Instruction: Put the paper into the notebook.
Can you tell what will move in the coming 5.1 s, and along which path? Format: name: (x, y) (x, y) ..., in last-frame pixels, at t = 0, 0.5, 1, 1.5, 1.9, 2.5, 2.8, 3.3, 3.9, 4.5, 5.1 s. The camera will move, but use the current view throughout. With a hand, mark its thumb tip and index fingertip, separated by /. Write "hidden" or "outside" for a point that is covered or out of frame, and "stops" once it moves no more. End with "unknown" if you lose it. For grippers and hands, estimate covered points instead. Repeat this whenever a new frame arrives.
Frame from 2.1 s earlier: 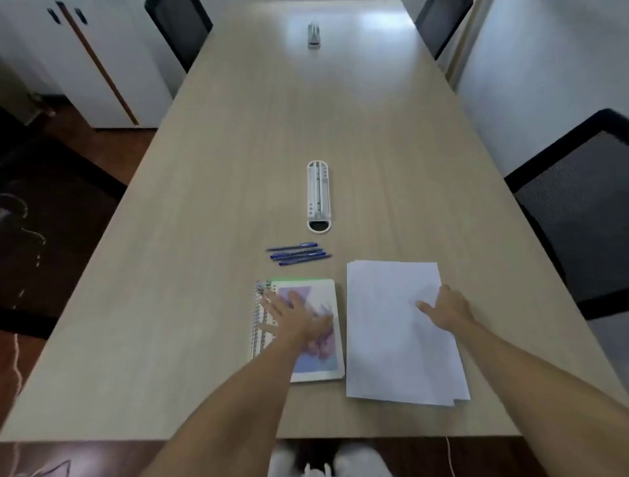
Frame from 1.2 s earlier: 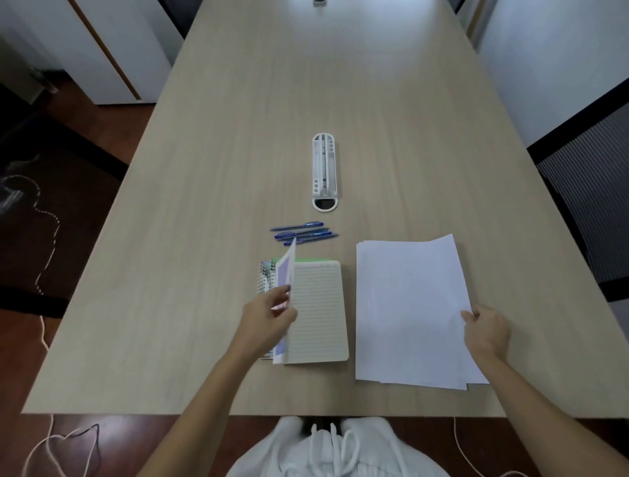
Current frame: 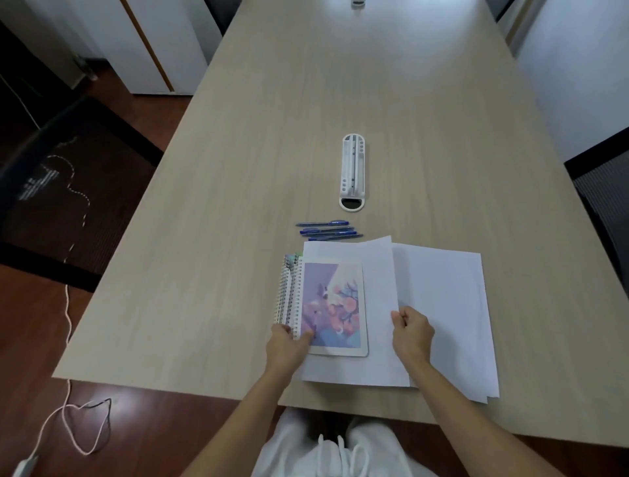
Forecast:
purple cartoon spiral notebook: (330, 309) (266, 274) (192, 297) (191, 297) (191, 297) (191, 297) (191, 297) (191, 297) (191, 297) hidden hidden
strawberry spiral notebook: hidden (320, 302) (320, 302) (320, 302) (320, 302) (315, 302) (316, 303) (308, 291) (329, 300) (187, 294) (189, 294)
white paper sheet: (354, 314) (290, 278) (212, 301) (211, 302) (211, 302) (211, 302) (211, 302) (211, 302) (211, 302) hidden hidden
white paper sheet: (444, 321) (444, 321) (444, 321) (444, 321) (434, 320) (495, 283) (469, 215) (341, 302) (349, 308) (207, 299) (208, 298)
left hand: (312, 329)/(295, 332) (246, 309)/(249, 298) (174, 325)/(163, 330) (361, 323)/(314, 283) (356, 329)/(318, 280) (268, 306)/(285, 299) (273, 294)/(279, 311) (298, 295)/(305, 322) (314, 319)/(308, 303) (173, 318)/(161, 309) (352, 328)/(307, 284)
right hand: (399, 314)/(403, 328) (417, 310)/(412, 316) (453, 358)/(499, 367) (453, 357)/(493, 359) (488, 347)/(494, 364) (568, 305)/(562, 317) (548, 269)/(539, 278) (389, 321)/(393, 338) (391, 329)/(399, 345) (433, 357)/(488, 339) (438, 359)/(491, 345)

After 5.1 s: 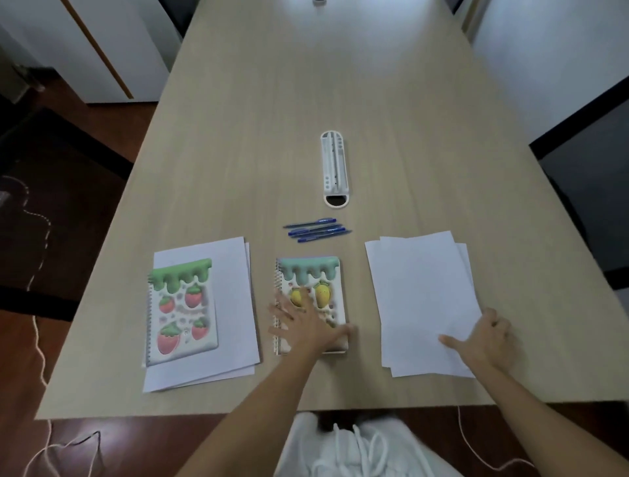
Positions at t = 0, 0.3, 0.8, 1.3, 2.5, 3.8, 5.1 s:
mango spiral notebook: (311, 304) (311, 304) (311, 314) (299, 302) (177, 316) (185, 314) (185, 314)
white paper sheet: (425, 305) (433, 302) (398, 274) (332, 306) (202, 312) stops
white paper sheet: hidden hidden (446, 315) (446, 315) (446, 315) (452, 308) (328, 305)
left hand: (352, 324)/(302, 286) (353, 324)/(303, 285) (260, 317)/(276, 292) (293, 293)/(297, 306) (161, 325)/(149, 320) (306, 304)/(309, 277) (319, 332)/(301, 299)
right hand: (437, 343)/(484, 324) (478, 330)/(483, 330) (437, 312)/(433, 323) (374, 328)/(369, 322) (446, 335)/(480, 332) (472, 337)/(472, 336) (371, 338)/(363, 337)

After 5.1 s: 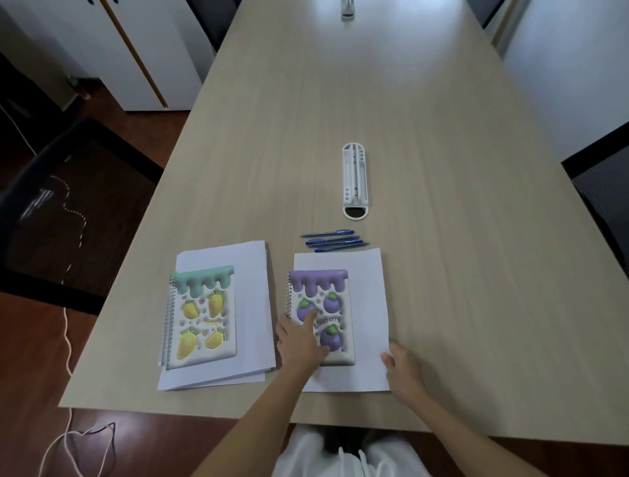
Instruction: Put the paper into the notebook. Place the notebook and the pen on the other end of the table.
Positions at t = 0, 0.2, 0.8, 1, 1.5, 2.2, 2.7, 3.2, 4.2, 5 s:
blueberry spiral notebook: (320, 317) (323, 320) (325, 333) (325, 332) (323, 332) (553, 68) outside outside outside outside
white paper sheet: (341, 321) (342, 324) (346, 327) (346, 327) (344, 330) (584, 104) outside outside outside outside
blue ballpoint pen: hidden hidden (326, 241) (325, 240) (353, 231) outside outside outside outside outside
left hand: (331, 344)/(315, 310) (320, 349)/(309, 315) (319, 361)/(306, 330) (320, 362)/(305, 330) (309, 348)/(282, 308) (516, 88)/(519, 63) outside outside outside outside
right hand: (385, 355)/(376, 353) (388, 349)/(383, 342) (358, 246)/(347, 234) (358, 243)/(345, 234) (377, 244)/(376, 240) outside outside outside outside outside

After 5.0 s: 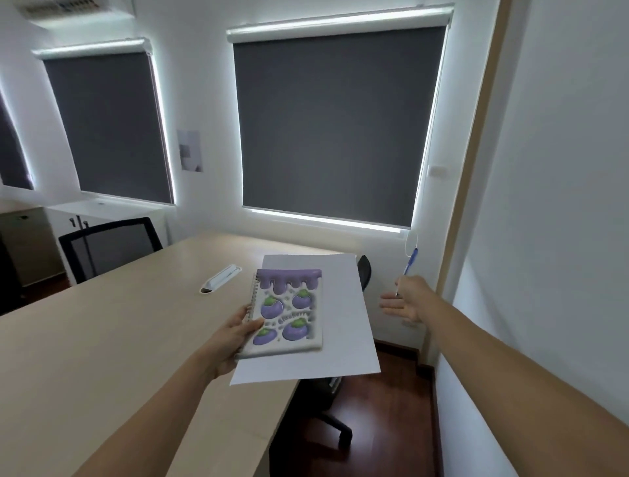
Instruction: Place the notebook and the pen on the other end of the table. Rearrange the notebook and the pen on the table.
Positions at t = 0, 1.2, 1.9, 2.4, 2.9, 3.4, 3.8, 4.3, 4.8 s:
blueberry spiral notebook: (284, 311) (253, 274) (250, 271) (258, 263) stops
white paper sheet: (309, 318) (264, 265) (258, 261) (263, 253) stops
blue ballpoint pen: (407, 269) (275, 251) (253, 271) (264, 269) stops
left hand: (265, 319)/(270, 306) (239, 301)/(229, 302) (238, 296)/(232, 305) (233, 294)/(225, 300) (171, 272)/(153, 262) (7, 373)/outside outside unknown
right hand: (399, 283)/(398, 280) (283, 253)/(284, 256) (262, 270)/(260, 271) (267, 260)/(267, 261) (241, 226)/(242, 223) (129, 256)/(123, 241) (3, 318)/outside outside outside

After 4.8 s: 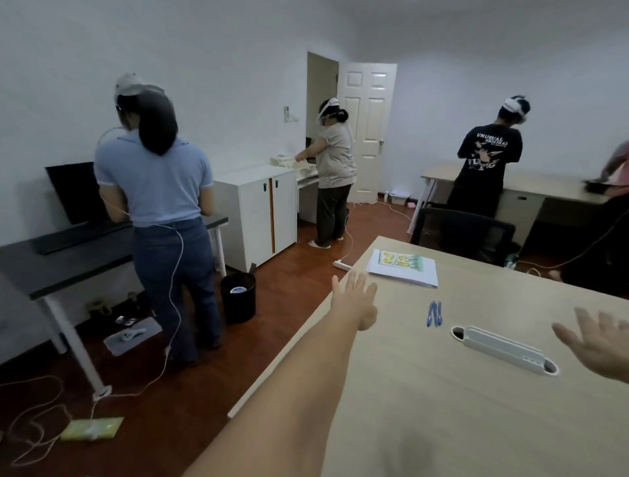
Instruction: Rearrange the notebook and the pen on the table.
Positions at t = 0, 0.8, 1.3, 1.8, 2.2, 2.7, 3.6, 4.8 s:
mango spiral notebook: (401, 261) (401, 261) (401, 261) (401, 261) (401, 261) (407, 270) (410, 258) (427, 361)
white paper sheet: (403, 268) (403, 268) (403, 268) (403, 268) (403, 268) (403, 268) (411, 267) (438, 370)
blue ballpoint pen: hidden hidden hidden hidden hidden (431, 284) (435, 287) (498, 368)
left hand: (372, 299)/(374, 278) (301, 231)/(308, 216) (285, 225)/(295, 214) (336, 235)/(346, 230) (368, 252)/(376, 249) (392, 255)/(398, 246) (396, 243)/(401, 241) (412, 357)/(423, 342)
right hand: (561, 309)/(586, 313) (396, 252)/(422, 242) (340, 238)/(365, 235) (380, 258)/(400, 260) (404, 278)/(422, 284) (422, 305)/(431, 309) (432, 312)/(437, 314) (504, 402)/(505, 405)

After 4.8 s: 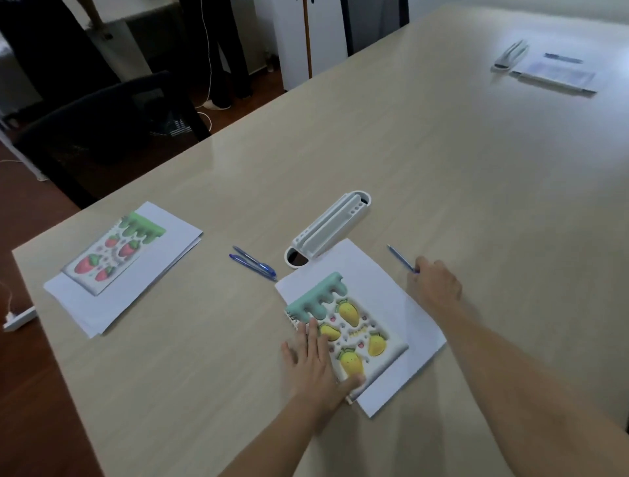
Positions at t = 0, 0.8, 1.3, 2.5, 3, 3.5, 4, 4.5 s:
strawberry spiral notebook: (114, 253) (114, 253) (114, 253) outside outside outside outside outside
mango spiral notebook: (345, 332) (348, 330) (339, 312) hidden hidden hidden hidden hidden
white paper sheet: (131, 264) (131, 264) (131, 264) (38, 183) outside (6, 5) outside outside
white paper sheet: (361, 324) (356, 312) (344, 296) hidden hidden hidden hidden hidden
blue ballpoint pen: (403, 260) (376, 248) (352, 254) hidden hidden hidden hidden hidden
blue ballpoint pen: (252, 268) (252, 268) (249, 265) (161, 156) (125, 70) outside outside outside
left hand: (365, 369)/(321, 325) (369, 369)/(340, 321) (126, 285)/(113, 264) outside outside outside outside outside
right hand: (422, 274)/(420, 274) (393, 262)/(396, 248) (253, 285)/(258, 272) (153, 169)/(151, 164) unknown

